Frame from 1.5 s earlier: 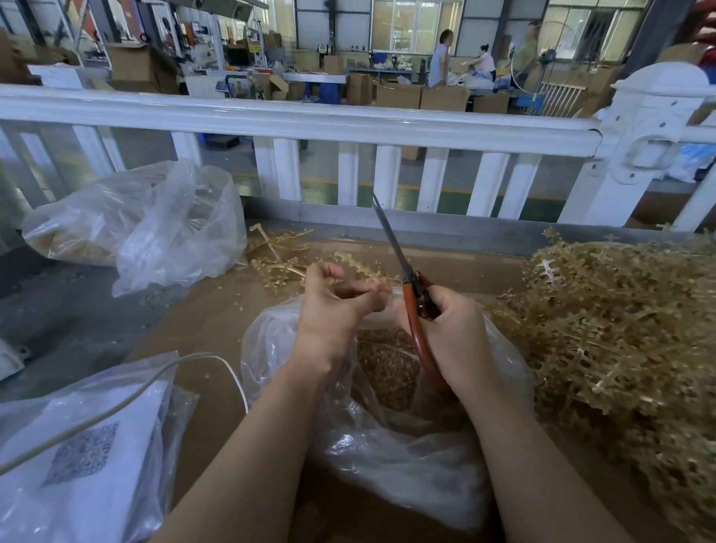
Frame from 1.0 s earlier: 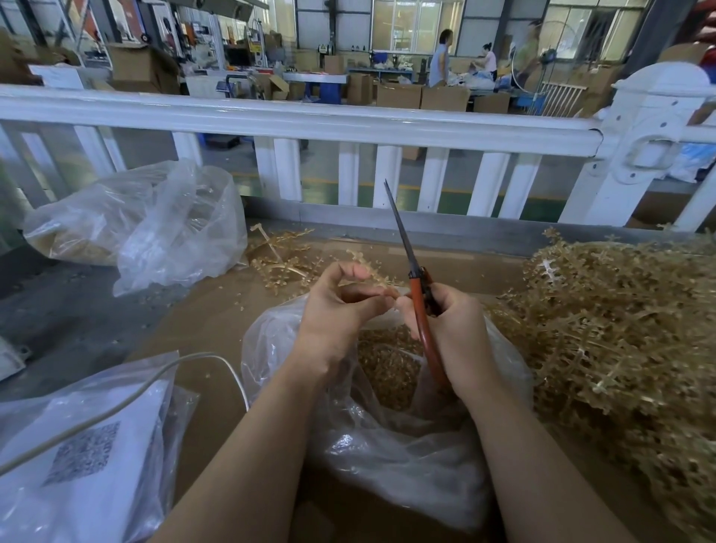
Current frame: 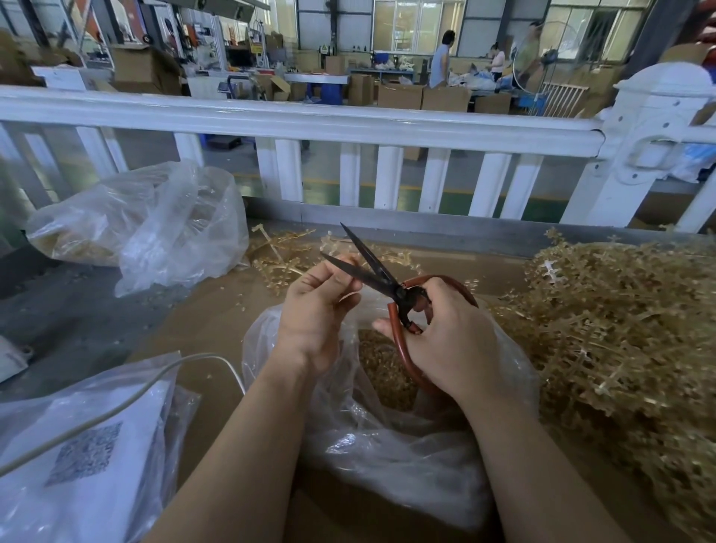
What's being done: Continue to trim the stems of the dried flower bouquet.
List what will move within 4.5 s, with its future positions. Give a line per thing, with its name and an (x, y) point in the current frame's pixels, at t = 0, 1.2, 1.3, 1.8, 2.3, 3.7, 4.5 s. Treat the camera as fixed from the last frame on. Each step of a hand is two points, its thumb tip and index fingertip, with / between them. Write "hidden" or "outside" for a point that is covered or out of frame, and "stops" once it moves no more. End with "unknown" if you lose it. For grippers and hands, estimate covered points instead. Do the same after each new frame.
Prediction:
golden branched sprig: (352, 253) (360, 254) (360, 254) (361, 260) (365, 268) (376, 275) (374, 274)
left hand: (352, 271)/(364, 266) (352, 270)/(356, 266) (350, 270)/(353, 267) (348, 273)/(352, 275) (352, 277)/(353, 277) (349, 262)/(355, 266) (346, 265)/(349, 267)
right hand: (374, 318)/(412, 301) (376, 314)/(418, 318) (376, 313)/(417, 318) (378, 308)/(413, 307) (373, 312)/(413, 315) (377, 313)/(410, 312) (376, 318)/(407, 310)

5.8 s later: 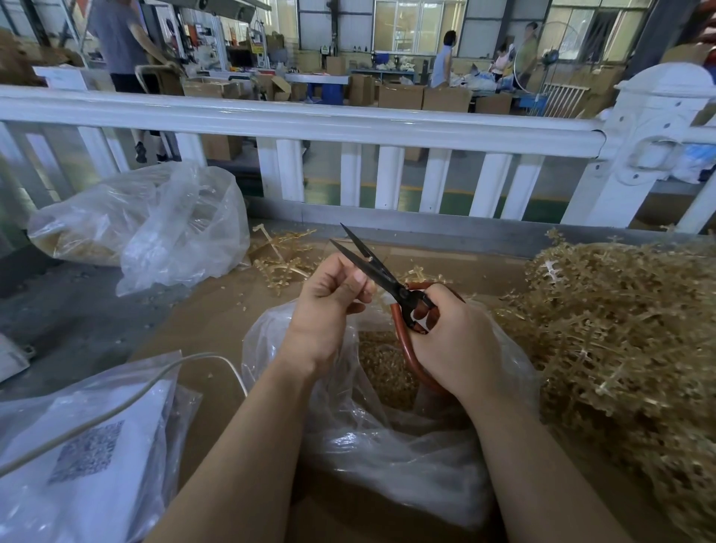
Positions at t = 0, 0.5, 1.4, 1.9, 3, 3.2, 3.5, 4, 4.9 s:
red-handled scissors: (403, 294) (404, 293) (423, 282) (446, 271) (427, 276) (425, 277) (424, 278) (414, 284) (400, 294)
golden branched sprig: (385, 277) (385, 277) (378, 276) (402, 286) (293, 216) (308, 215) (333, 230) (321, 245) (311, 242)
left hand: (357, 277)/(365, 283) (360, 276)/(362, 283) (347, 260)/(358, 258) (375, 292)/(375, 284) (298, 242)/(286, 217) (317, 239)/(315, 221) (336, 249)/(344, 247) (352, 266)/(354, 261) (351, 269)/(357, 259)
right hand: (393, 308)/(408, 304) (395, 306)/(409, 309) (407, 300)/(413, 304) (418, 296)/(413, 303) (413, 293)/(412, 298) (410, 292)/(412, 299) (397, 296)/(412, 295) (389, 302)/(409, 299) (376, 318)/(405, 302)

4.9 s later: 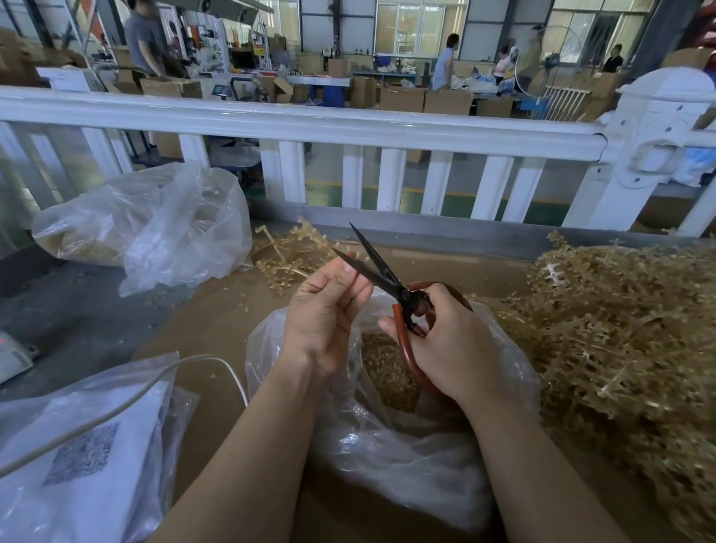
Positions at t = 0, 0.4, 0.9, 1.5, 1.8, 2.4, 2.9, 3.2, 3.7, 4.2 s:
right hand: (380, 319)/(409, 304) (382, 319)/(408, 307) (383, 319)/(405, 311) (381, 322)/(406, 313) (381, 322)/(407, 311) (385, 321)/(409, 310) (384, 319)/(411, 316) (386, 316)/(416, 317) (385, 321)/(413, 308) (381, 320)/(414, 319)

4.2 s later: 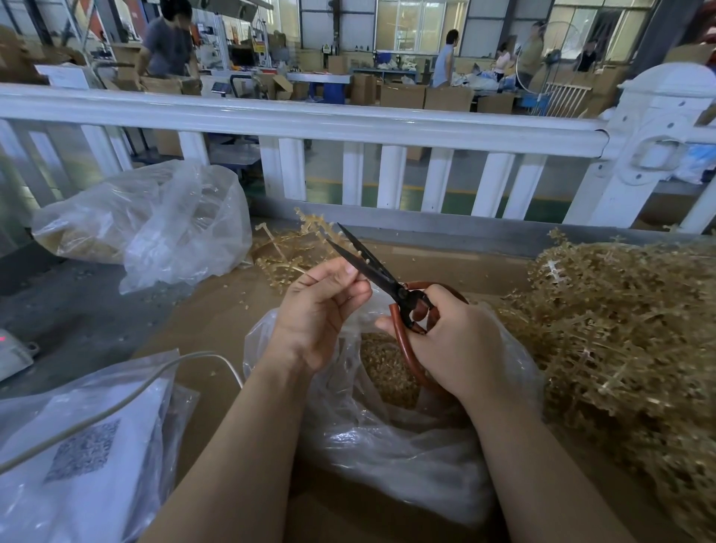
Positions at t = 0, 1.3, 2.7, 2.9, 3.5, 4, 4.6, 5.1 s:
red-handled scissors: (403, 296) (405, 293) (416, 282) (414, 284) (413, 284) (423, 278) (403, 293) (406, 292)
golden branched sprig: (326, 235) (342, 237) (380, 255) (387, 260) (375, 263) (359, 260) (347, 253) (352, 253)
left hand: (356, 274)/(360, 270) (368, 277)/(372, 273) (401, 293)/(385, 288) (388, 286)/(355, 243) (396, 286)/(386, 283) (374, 270)/(376, 274) (357, 267)/(369, 262) (361, 267)/(374, 260)
right hand: (380, 318)/(413, 317) (382, 315)/(416, 315) (400, 297)/(404, 295) (399, 300)/(402, 297) (397, 304)/(401, 294) (398, 295)/(416, 288) (381, 318)/(412, 301) (383, 316)/(415, 301)

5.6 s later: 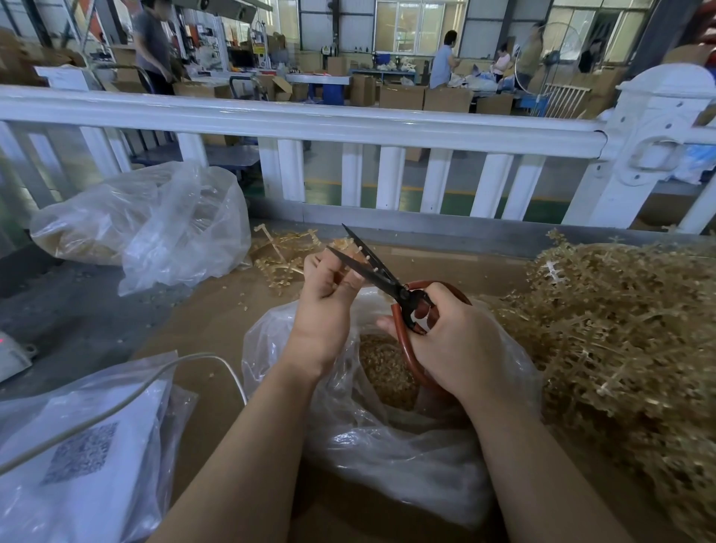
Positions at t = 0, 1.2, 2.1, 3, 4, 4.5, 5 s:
golden branched sprig: (350, 253) (354, 265) (360, 269) (363, 271) (366, 276) stops
left hand: (358, 273)/(374, 263) (369, 280)/(381, 265) (359, 266)/(362, 270) (362, 274)/(366, 275) (360, 265)/(370, 268) stops
right hand: (381, 319)/(410, 311) (380, 317)/(414, 305) (380, 314)/(408, 311) (382, 315)/(409, 310) (386, 310)/(412, 307) (394, 300)/(415, 311) (390, 305)/(415, 317)

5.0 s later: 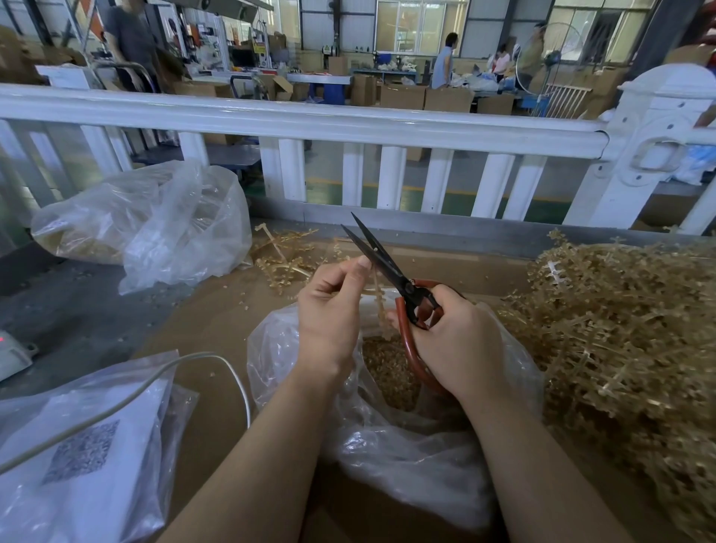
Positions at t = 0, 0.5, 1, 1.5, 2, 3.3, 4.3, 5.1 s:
red-handled scissors: (408, 290) (409, 292) (409, 294) (438, 277) (435, 274) (474, 263) (479, 261) (396, 288)
golden branched sprig: (371, 280) (370, 280) (374, 291) (395, 301) (393, 302) (403, 267) (378, 246) (291, 220)
left hand: (365, 260)/(372, 264) (365, 261)/(371, 264) (374, 279)/(383, 267) (400, 314)/(380, 277) (412, 317)/(382, 280) (386, 277)/(400, 278) (359, 259)/(362, 258) (285, 231)/(277, 210)
right hand: (392, 305)/(417, 317) (389, 310)/(413, 318) (400, 305)/(415, 326) (418, 291)/(419, 308) (411, 299)/(416, 299) (427, 293)/(433, 285) (439, 282)/(436, 283) (388, 311)/(394, 305)

